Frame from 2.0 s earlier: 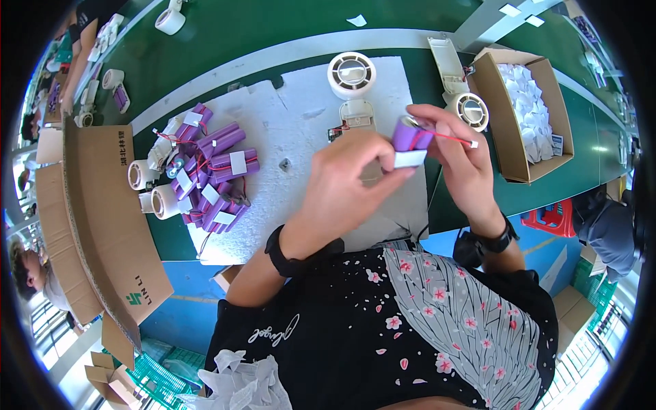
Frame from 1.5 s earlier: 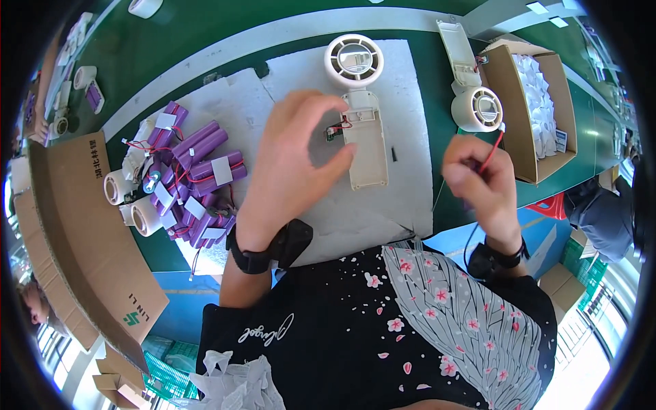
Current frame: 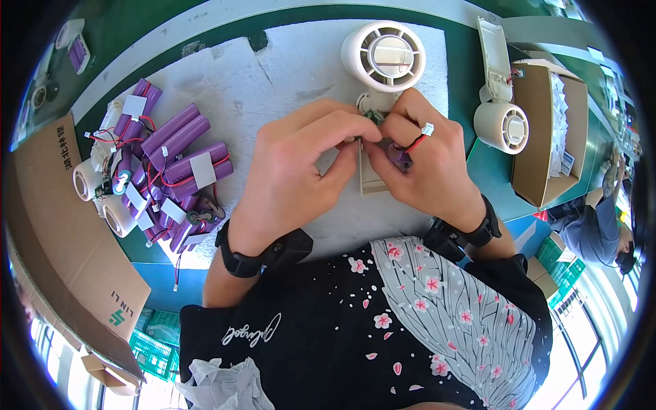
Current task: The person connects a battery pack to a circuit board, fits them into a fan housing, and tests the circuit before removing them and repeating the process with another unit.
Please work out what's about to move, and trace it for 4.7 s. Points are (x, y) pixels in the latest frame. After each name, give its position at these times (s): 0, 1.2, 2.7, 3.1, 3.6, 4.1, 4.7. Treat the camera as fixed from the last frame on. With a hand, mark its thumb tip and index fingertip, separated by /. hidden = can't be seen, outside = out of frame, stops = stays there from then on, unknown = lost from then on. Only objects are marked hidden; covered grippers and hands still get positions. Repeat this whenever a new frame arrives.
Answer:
purple battery pack: (398, 156) hidden hidden hidden hidden hidden (413, 150)
small green circuit board: (373, 118) (339, 117) (346, 115) (356, 115) (356, 115) (357, 116) (367, 117)
left hand: (344, 147)/(364, 136) (355, 139)/(356, 113) (347, 147)/(346, 99) (352, 147)/(351, 102) (350, 148)/(352, 103) (353, 150)/(357, 102) (343, 138)/(373, 97)
right hand: (381, 144)/(384, 136) (380, 137)/(374, 123) (386, 144)/(378, 134) (390, 144)/(380, 131) (387, 145)/(379, 133) (387, 146)/(380, 134) (380, 135)/(379, 103)

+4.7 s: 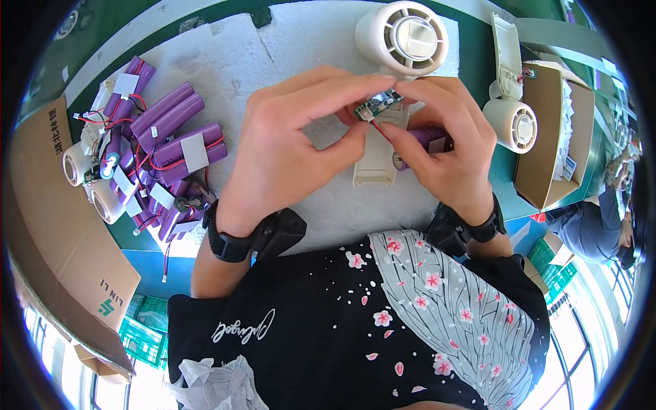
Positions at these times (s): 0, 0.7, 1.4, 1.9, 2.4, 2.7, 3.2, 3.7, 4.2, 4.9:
purple battery pack: (422, 141) (418, 144) (416, 144) (414, 146) (428, 140) (427, 141) (429, 140) (436, 137) (428, 124) (416, 120)
white handheld fan housing: (392, 87) (389, 87) (388, 87) (387, 84) (391, 88) (390, 90) (390, 90) (392, 90) (367, 80) (366, 75)
small green circuit board: (379, 104) (391, 104) (390, 106) (388, 104) (391, 106) (389, 108) (389, 107) (395, 109) (366, 95) (365, 90)
left hand: (350, 125)/(385, 84) (349, 118)/(371, 95) (349, 115)/(372, 97) (343, 115)/(367, 91) (358, 124)/(389, 85) (360, 125)/(385, 85) (358, 120)/(386, 85) (357, 112)/(396, 99) (345, 113)/(380, 87) (350, 106)/(373, 81)
right hand: (388, 124)/(391, 90) (389, 120)/(397, 85) (378, 122)/(390, 88) (383, 117)/(391, 88) (393, 118)/(401, 96) (393, 119)/(400, 99) (398, 118)/(401, 98) (404, 108)/(415, 93) (406, 121)/(407, 91) (428, 135)/(433, 128)

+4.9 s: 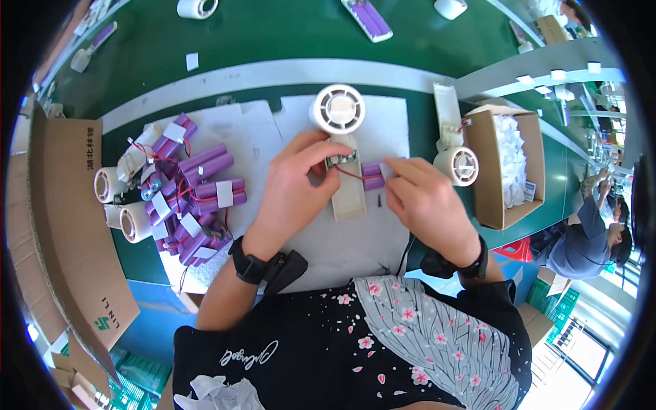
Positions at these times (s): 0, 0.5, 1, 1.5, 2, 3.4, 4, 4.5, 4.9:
purple battery pack: (379, 175) (378, 171) (377, 169) (395, 166) stops
white handheld fan housing: (342, 147) (342, 143) (339, 141) (335, 145) (361, 142) (343, 139) (366, 140) (345, 139) (354, 139)
small green circuit board: (342, 158) (341, 153) (338, 151) (334, 155) (358, 153) (342, 149) (362, 151) (346, 153) (354, 150)
white handheld fan housing: (449, 6) (449, 6) (449, 6) (449, 6) hidden (430, 123) (432, 134) stops
white handheld fan housing: (199, 7) (199, 7) (199, 7) (199, 7) (199, 7) (199, 7) outside (275, 1) (158, 87)
left hand: (332, 170)/(348, 150) (331, 167)/(346, 144) (328, 163)/(342, 141) (324, 167)/(339, 144) (347, 165)/(365, 145) (333, 159)/(350, 139) (353, 160)/(370, 142) (339, 159)/(355, 142) (348, 154)/(362, 139)
right hand: (392, 188)/(395, 182) (391, 181)/(396, 178) (395, 175)/(397, 167) (512, 189)/(512, 175) outside (435, 125)/(456, 106) outside (265, 6)/outside (119, 108)/(133, 76)

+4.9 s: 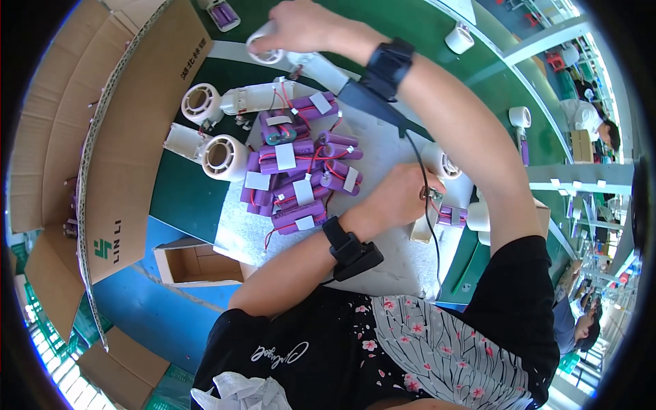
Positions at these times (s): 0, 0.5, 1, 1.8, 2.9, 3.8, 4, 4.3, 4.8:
purple battery pack: (452, 216) (452, 216) (442, 213) (438, 257) (404, 241) (402, 241) (401, 238) (402, 231) (401, 232)
white handheld fan housing: (435, 187) (433, 181) (407, 175) (393, 196) (401, 195) (408, 195) (408, 191) (410, 185) (412, 187)
small green circuit board: (432, 195) (427, 190) (404, 183) (397, 209) (406, 212) (406, 211) (406, 206) (401, 200) (408, 198)
white handheld fan housing: (292, 56) (258, 58) stops
left hand: (426, 196)/(441, 189) (423, 199)/(439, 192) (418, 196)/(433, 186) (411, 205)/(432, 190) (414, 203)/(435, 193) (413, 218)/(433, 190) (411, 216)/(430, 189) (413, 212)/(429, 186) (415, 211)/(433, 186)
right hand: (253, 47)/(275, 30) (504, 203)/(467, 85) (439, 224)/(443, 192) (444, 287)/(442, 217) (416, 258)/(428, 223) (416, 249)/(437, 227) (416, 248)/(435, 220) (416, 242)/(430, 200) (412, 247)/(422, 206)

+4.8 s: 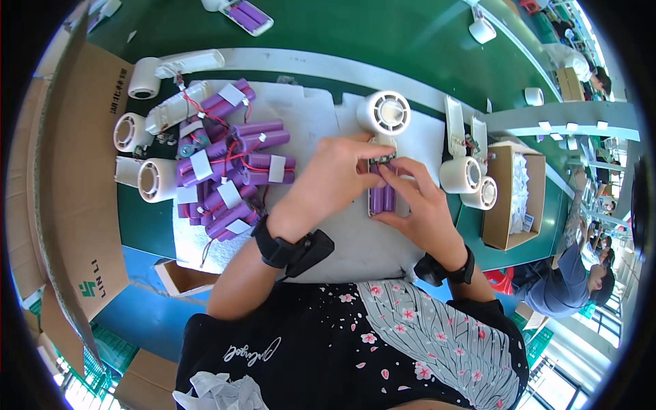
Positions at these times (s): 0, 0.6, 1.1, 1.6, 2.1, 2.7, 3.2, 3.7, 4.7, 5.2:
purple battery pack: (382, 197) (441, 36) (441, 36) (441, 36) (441, 36) hidden hidden hidden hidden hidden
white handheld fan housing: (383, 148) (434, 17) (434, 17) (434, 17) (434, 17) hidden hidden hidden hidden hidden
small green circuit board: (381, 160) (435, 19) (435, 19) (435, 19) hidden hidden hidden hidden hidden hidden
white handheld fan housing: (457, 154) (461, 151) (467, 151) (377, 150) (390, 155) (396, 157) stops
purple battery pack: hidden hidden hidden hidden (255, 99) (414, 158) (411, 168) (394, 197) (399, 210) (431, 185)
small green circuit board: (470, 143) hidden hidden (374, 127) (364, 154) (366, 150) (363, 161) (371, 176) stops
left hand: (375, 179)/(391, 147) (392, 158)/(402, 129) (352, 142)/(358, 108) (262, 123)/(259, 110) (252, 114)/(254, 87) (386, 155)/(394, 125) (372, 176)/(372, 148) (371, 188)/(376, 164) (357, 192)/(378, 181) (367, 190)/(376, 173)
right hand: (382, 218)/(381, 172) (463, 164)/(476, 133) (467, 188)/(470, 154) (406, 165)/(405, 141) (410, 155)/(400, 127) (391, 168)/(406, 141) (400, 170)/(416, 160) (389, 187)/(400, 179) (394, 203)/(397, 191) (395, 186)/(415, 158)

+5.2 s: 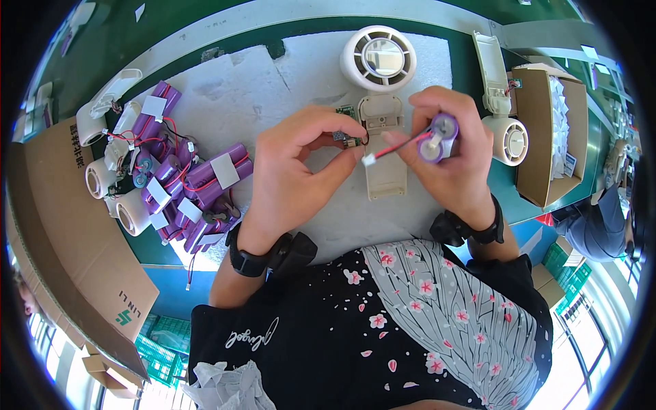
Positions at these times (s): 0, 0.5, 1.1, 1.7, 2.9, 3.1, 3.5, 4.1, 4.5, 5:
purple battery pack: (438, 138) (435, 134) (422, 141) (424, 146) (426, 147) (425, 150) (421, 151) (417, 143) (412, 139) (419, 142)
small green circuit board: (347, 131) (345, 122) (345, 125) (344, 125) (354, 118) (355, 120) (376, 127) (381, 126) (380, 123) (377, 119)
left hand: (353, 154)/(358, 132) (350, 149)/(358, 119) (354, 150)/(362, 119) (351, 152)/(343, 107) (350, 149)/(348, 109) (351, 148)/(352, 108) (343, 147)/(360, 109) (351, 146)/(360, 123) (340, 141)/(358, 119) (358, 143)/(366, 100)
right hand: (388, 143)/(408, 103) (392, 135)/(405, 110) (385, 136)/(383, 125) (386, 140)/(382, 128) (386, 142)/(383, 132) (386, 143)/(385, 136) (387, 144)/(382, 114) (379, 146)/(377, 106) (377, 140)/(373, 105) (386, 127)/(384, 104)

